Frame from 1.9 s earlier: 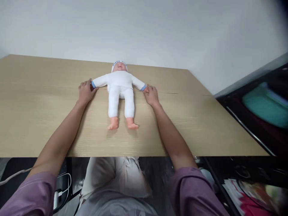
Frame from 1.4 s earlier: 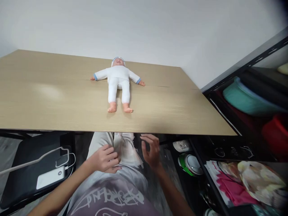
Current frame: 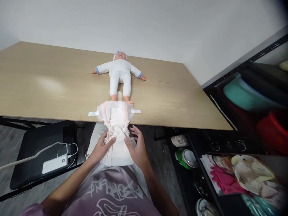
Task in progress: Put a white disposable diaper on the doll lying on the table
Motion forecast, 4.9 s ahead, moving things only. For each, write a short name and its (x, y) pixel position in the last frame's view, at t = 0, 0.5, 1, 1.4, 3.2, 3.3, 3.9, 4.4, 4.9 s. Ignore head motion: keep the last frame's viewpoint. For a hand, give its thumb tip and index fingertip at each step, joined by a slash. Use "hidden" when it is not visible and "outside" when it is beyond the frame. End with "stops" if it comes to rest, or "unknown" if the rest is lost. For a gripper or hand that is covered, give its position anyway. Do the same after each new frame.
white disposable diaper: (117, 131) (118, 135) (117, 125) (117, 119) (119, 88) (119, 88) (119, 88) (118, 84) (120, 72)
left hand: (117, 136)/(115, 132) (117, 143)/(115, 135) (110, 96)/(121, 88) (127, 97)/(130, 100) (128, 88)/(130, 78) (121, 91)/(124, 82) (105, 94)/(114, 93) (115, 88)/(111, 92) (117, 62)/(116, 68)
right hand: (126, 137)/(131, 127) (110, 122)/(111, 110) (111, 119)/(112, 108) (111, 120)/(112, 106) (125, 86)/(128, 73) unknown

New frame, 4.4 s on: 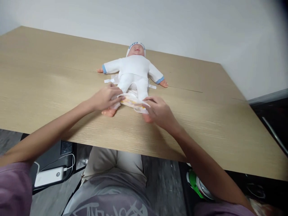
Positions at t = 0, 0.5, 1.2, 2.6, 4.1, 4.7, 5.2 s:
white disposable diaper: (132, 100) (135, 75) (134, 79) (135, 84) (129, 82) (130, 83) (129, 84)
left hand: (126, 98)/(120, 102) (132, 58)/(129, 66) (128, 63)/(125, 72) (146, 85)/(147, 73) (111, 83)/(105, 84) (128, 64)/(122, 72) (126, 68)/(123, 69)
right hand: (145, 105)/(140, 105) (144, 62)/(142, 70) (147, 68)/(141, 73) (155, 81)/(161, 88) (121, 72)/(121, 61) (119, 72)/(122, 60) (126, 67)/(125, 58)

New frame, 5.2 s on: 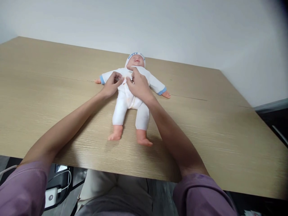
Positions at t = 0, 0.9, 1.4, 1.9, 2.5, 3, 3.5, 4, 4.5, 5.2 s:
baby doll in white outfit: (132, 89) (132, 89) (132, 89) (132, 89) (132, 89) (132, 89) (132, 89) (133, 86) (145, 105) outside
white disposable diaper: (130, 96) (133, 93) (133, 93) (133, 93) (133, 94) (133, 94) (133, 94) (133, 94) (146, 113) (138, 215)
left hand: (126, 78)/(122, 79) (131, 108)/(124, 103) (130, 107)/(123, 108) (130, 106)/(122, 103) (130, 105)/(123, 102) (128, 97)/(123, 101) (123, 96)/(118, 97) (120, 82)/(112, 75) (118, 99)/(108, 93) outside
right hand: (126, 77)/(125, 67) (135, 110)/(137, 108) (133, 111)/(133, 107) (135, 105)/(143, 102) (136, 104)/(137, 108) (139, 103)/(141, 107) (152, 99)/(149, 101) (151, 86)/(156, 82) (157, 95)/(157, 92) (137, 188)/(132, 177)

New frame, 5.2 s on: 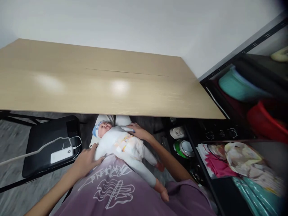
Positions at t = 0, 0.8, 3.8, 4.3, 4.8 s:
baby doll in white outfit: (122, 146) (124, 145) (119, 146) (117, 149) (117, 152)
white disposable diaper: (130, 147) (131, 148) (130, 127) (127, 118) (127, 118)
left hand: (102, 157)/(97, 150) (122, 146)/(121, 149) (136, 157)/(140, 147) (136, 161)/(140, 149) (96, 157)/(91, 149)
right hand: (128, 132)/(125, 128) (129, 136)/(125, 132) (137, 117)/(135, 118) (124, 129)/(120, 123) (115, 127)/(112, 125)

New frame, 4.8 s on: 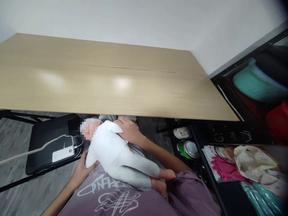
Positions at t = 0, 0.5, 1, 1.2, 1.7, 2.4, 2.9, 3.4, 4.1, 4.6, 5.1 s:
baby doll in white outfit: (118, 155) (133, 138) (126, 93) (124, 82) (122, 63) (123, 60) stops
white disposable diaper: (128, 119) (128, 119) (128, 119) (128, 119) (128, 119) (128, 119) (128, 119) (128, 119) (134, 151) (120, 118) (120, 122)
left hand: (97, 159)/(91, 150) (106, 127)/(104, 114) (110, 88)/(103, 85) (109, 79)/(103, 76) (110, 62)/(104, 59) (102, 66)/(97, 59) (92, 61)/(91, 67) (124, 130)/(121, 130) (130, 145)/(128, 141) (119, 126)/(117, 125) (119, 128)/(111, 123)
right hand: (117, 128)/(113, 126) (151, 116)/(150, 112) (142, 90)/(144, 88) (139, 81)/(142, 79) (135, 65)/(139, 63) (144, 70)/(146, 66) (146, 75)/(148, 69) (140, 132)/(136, 131) (136, 139)/(139, 139) (123, 126)/(128, 127) (125, 121)/(127, 112)

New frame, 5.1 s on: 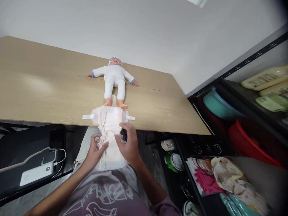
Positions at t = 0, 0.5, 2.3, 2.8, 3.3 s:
baby doll in white outfit: (115, 77) (115, 77) (111, 70) stops
white disposable diaper: (111, 136) (110, 131) hidden (114, 101) hidden
left hand: (109, 142)/(101, 136) (101, 128)/(95, 119) (126, 69)/(126, 64) (126, 67)/(126, 63) (126, 70)/(125, 65)
right hand: (116, 134)/(118, 125) (103, 121)/(105, 111) unknown

